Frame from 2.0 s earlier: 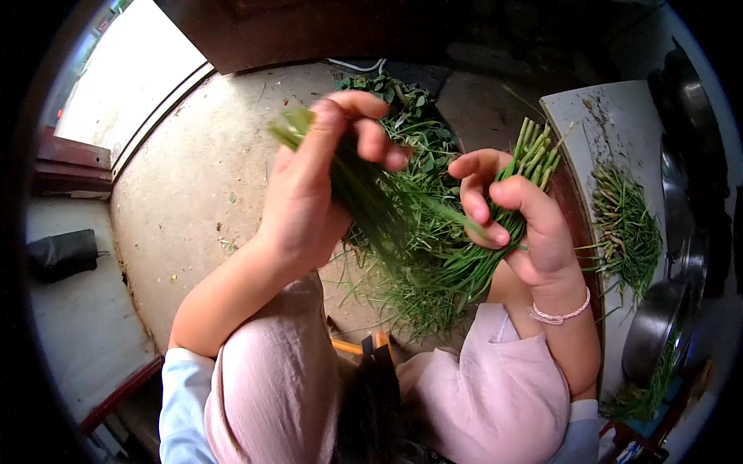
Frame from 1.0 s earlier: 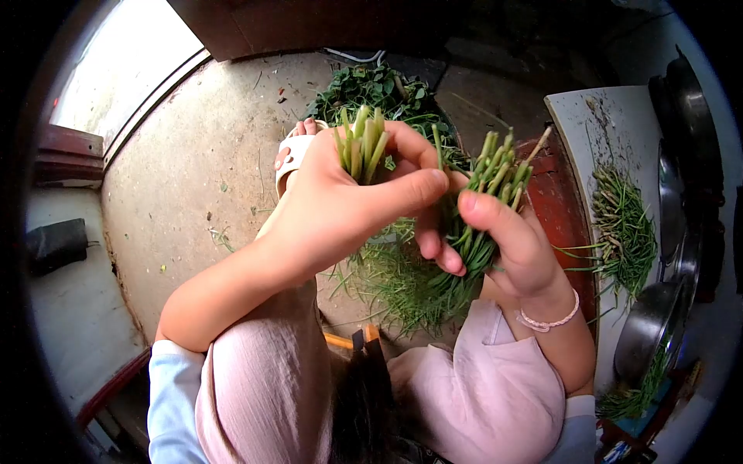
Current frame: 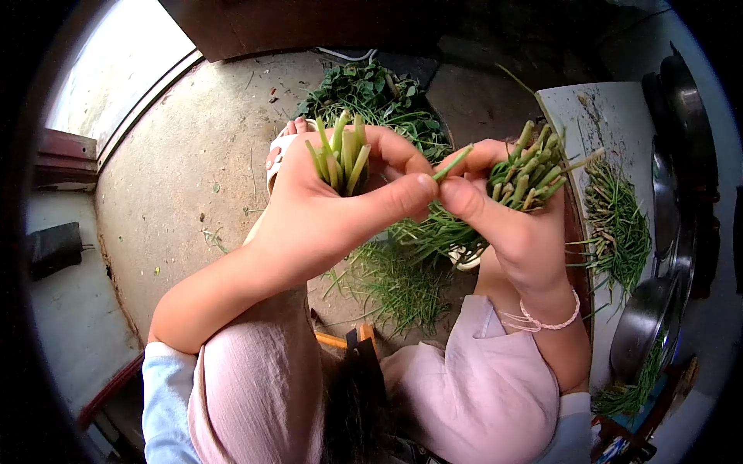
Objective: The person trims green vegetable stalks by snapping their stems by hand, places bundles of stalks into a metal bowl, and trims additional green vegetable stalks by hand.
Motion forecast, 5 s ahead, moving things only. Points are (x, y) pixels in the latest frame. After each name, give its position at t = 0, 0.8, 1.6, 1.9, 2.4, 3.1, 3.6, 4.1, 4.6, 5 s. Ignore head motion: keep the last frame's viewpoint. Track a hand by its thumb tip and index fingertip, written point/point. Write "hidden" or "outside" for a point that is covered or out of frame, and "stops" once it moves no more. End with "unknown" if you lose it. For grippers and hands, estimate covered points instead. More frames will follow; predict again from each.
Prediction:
bunch of pale-stemmed trimmed chives: (341, 160) (353, 168) (348, 174) (339, 169) (365, 173) (334, 155) (385, 190) (331, 147) (267, 129) (281, 136)
bunch of untrimmed green chives: (522, 180) (522, 177) (515, 180) (532, 179) (521, 182) (486, 178) (471, 178) (459, 179) (437, 154) (450, 151)
left hand: (425, 183)/(420, 181) (429, 193)/(421, 197) (418, 197)/(413, 208) (412, 189)/(409, 204) (426, 208)/(421, 201) (416, 159)/(407, 163) (410, 210)/(406, 188) (398, 172)/(394, 165) (336, 126)/(337, 126) (354, 140)/(346, 139)
right hand: (440, 191)/(445, 181) (443, 184)/(442, 179) (453, 188)/(447, 181) (509, 138)/(509, 156) (438, 187)/(435, 176) (482, 214)/(419, 170) (461, 151)/(399, 129) (468, 142)/(405, 121) (431, 127)/(398, 143) (446, 125)/(403, 127)

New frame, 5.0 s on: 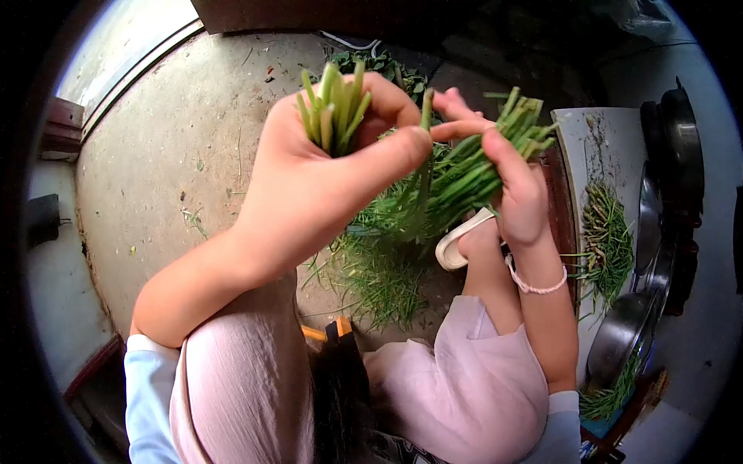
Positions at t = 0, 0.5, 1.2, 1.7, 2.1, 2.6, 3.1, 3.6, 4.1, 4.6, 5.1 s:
bunch of pale-stemmed trimmed chives: (333, 116) (356, 146) (379, 178) (382, 186) (395, 166) (408, 193) (400, 171) (411, 182) (393, 152) (381, 135) (333, 114)
bunch of untrimmed green chives: (488, 160) (545, 183) (555, 183) (575, 180) (561, 186) (546, 191) (557, 177) (538, 179) (502, 195) (492, 184) (498, 195)
left hand: (419, 137)/(408, 134) (436, 161)/(423, 161) (454, 210)/(446, 194) (449, 197)/(452, 200) (457, 192)/(461, 196) (440, 206)/(449, 227) (447, 179)/(444, 226) (456, 198)/(458, 213) (467, 185)/(468, 171) (456, 172)/(451, 168) (408, 121)/(412, 120)
right hand: (489, 134)/(441, 128) (474, 190)/(472, 194) (493, 189)/(484, 183) (548, 155)/(534, 153) (508, 184)/(493, 168) (492, 187)/(490, 185) (524, 156)/(502, 161) (482, 192)/(472, 179) (484, 231)/(474, 230) (464, 215)/(445, 203) (491, 165)/(479, 174)

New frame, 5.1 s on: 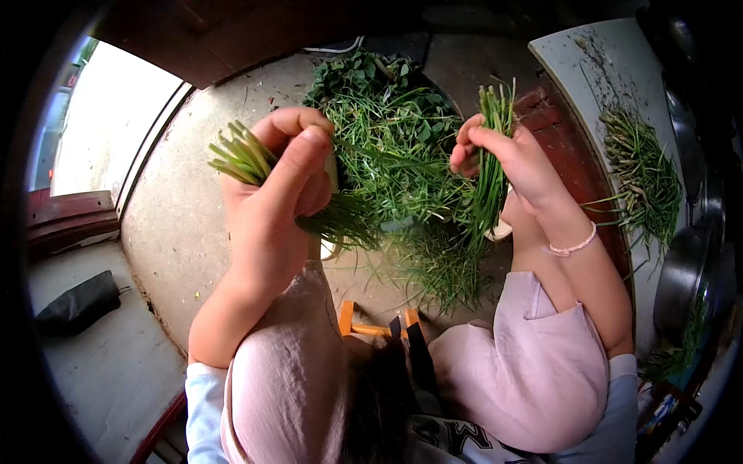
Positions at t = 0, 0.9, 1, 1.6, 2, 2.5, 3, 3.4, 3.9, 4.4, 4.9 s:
bunch of pale-stemmed trimmed chives: (250, 162) (327, 173) (326, 169) (353, 246) (379, 172) (447, 283) (584, 395) (664, 352) (669, 366) (687, 333) (684, 326)
bunch of untrimmed green chives: (493, 157) (479, 165) (478, 166) (461, 258) (465, 172) (654, 305) (649, 417) (646, 377) (647, 376) (649, 371) (646, 369)
left hand: (319, 135)/(328, 129) (403, 175)/(396, 174) (399, 173)/(392, 174) (371, 189)/(371, 188) (419, 179)/(417, 180) (474, 263)/(469, 243) (611, 363)/(613, 353) (669, 342)/(663, 339) (678, 355)/(673, 356) (687, 344)/(668, 347) (683, 341)/(670, 334)
right hand: (474, 128)/(466, 141) (429, 191)/(430, 190) (430, 187)/(429, 191) (449, 194)/(447, 204) (440, 207)/(437, 206) (644, 335)/(631, 325) (663, 406)/(659, 404) (653, 368)/(651, 372) (652, 370)/(652, 373) (651, 365)/(653, 367) (643, 369)/(648, 371)

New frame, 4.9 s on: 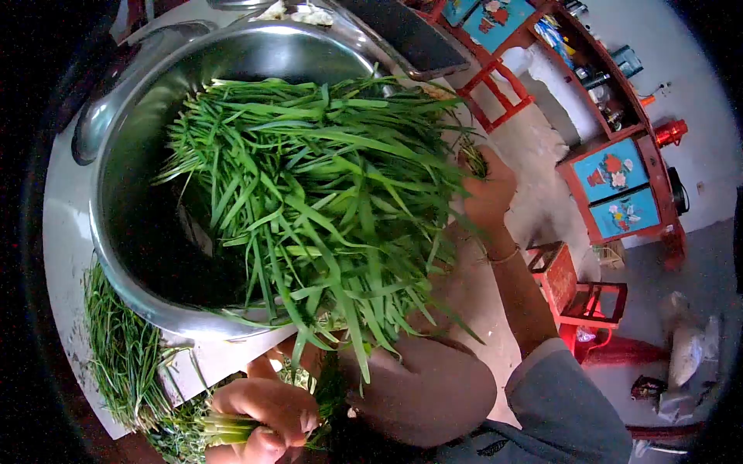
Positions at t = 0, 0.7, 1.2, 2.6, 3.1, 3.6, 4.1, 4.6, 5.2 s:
bunch of pale-stemmed trimmed chives: (234, 429) (218, 378) (215, 374) (222, 381) (191, 374) hidden hidden hidden outside
bunch of untrimmed green chives: (474, 160) (474, 161) (473, 162) (474, 161) (468, 211) (451, 308) (407, 454) hidden outside
left hand: (268, 436)/(270, 424) (228, 389)/(245, 391) (195, 370)/(232, 391) (223, 394)/(229, 376) (202, 391)/(215, 390) unknown
right hand: (470, 169)/(478, 155) (466, 167)/(473, 155) (468, 163)/(475, 155) (464, 166)/(469, 157) (462, 164)/(477, 146) (483, 192)/(495, 172) outside/(435, 452) unknown

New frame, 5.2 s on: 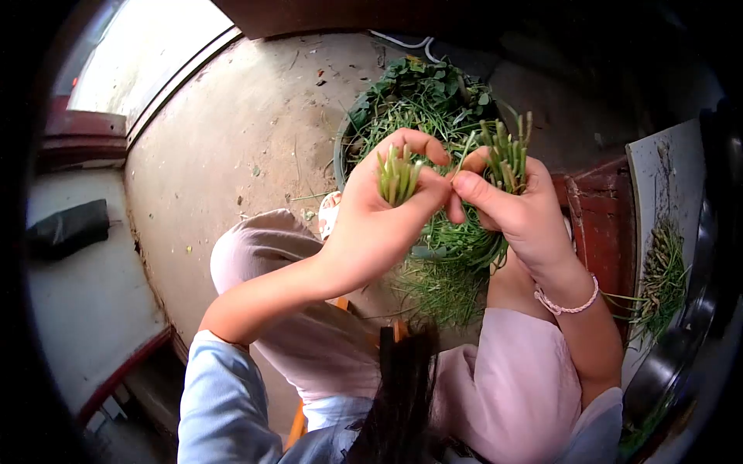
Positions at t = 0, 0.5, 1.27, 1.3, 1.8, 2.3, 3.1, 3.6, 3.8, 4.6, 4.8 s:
bunch of pale-stemmed trimmed chives: (397, 180) (398, 175) (381, 195) (383, 197) (423, 216) (428, 192) (451, 220) (433, 198) (431, 188) (436, 188) (449, 193)
bunch of untrimmed green chives: (505, 172) (484, 170) (504, 172) (512, 173) (521, 212) (514, 189) (521, 189) (521, 179) (526, 181) stops
left hand: (448, 183)/(445, 164) (429, 181)/(427, 181) (414, 199)/(413, 202) (416, 201)/(415, 203) (462, 218)/(460, 225) (462, 194)/(464, 203) (476, 200)/(466, 199) (461, 189)/(454, 208) (462, 182)/(467, 207) (467, 190)/(461, 191) (479, 192)/(474, 192)
right hand: (464, 178)/(460, 185) (446, 180)/(450, 179) (478, 158)/(476, 158) (486, 157)/(484, 155) (475, 210)/(468, 207) (481, 184)/(475, 182) (489, 197)/(486, 195) (487, 185)/(480, 183) (491, 176)/(483, 174) (483, 183)/(481, 183) (495, 185)/(491, 183)

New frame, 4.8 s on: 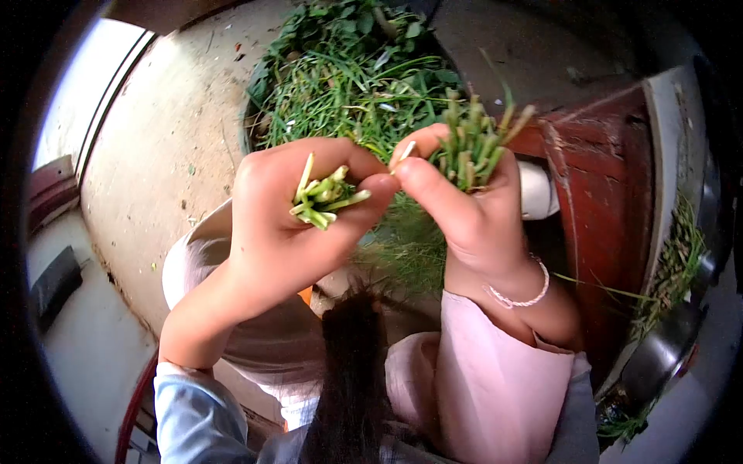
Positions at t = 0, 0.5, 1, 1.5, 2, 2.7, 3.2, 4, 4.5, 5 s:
bunch of pale-stemmed trimmed chives: (325, 197) (375, 213) (369, 186) (321, 189) (264, 166) (266, 340) (449, 448) (261, 367) (186, 375) hidden
bunch of untrimmed green chives: (470, 153) (548, 158) (534, 174) (498, 169) (403, 147) (459, 408) (533, 452) (494, 442) outside hidden
left hand: (381, 183)/(370, 184) (436, 209)/(425, 213) (438, 198)/(436, 201) (355, 200)/(406, 165) (310, 142)/(342, 179) (379, 403)/(382, 376) (500, 461)/(495, 449) (345, 393)/(336, 389) (348, 461)/(341, 447) unknown
right hand: (408, 166)/(402, 162) (501, 151)/(501, 154) (474, 177)/(465, 175) (432, 170)/(423, 166) (377, 154)/(343, 134) (450, 431)/(365, 366) outside/(489, 431) (455, 435)/(437, 420) (390, 461)/(385, 433) unknown

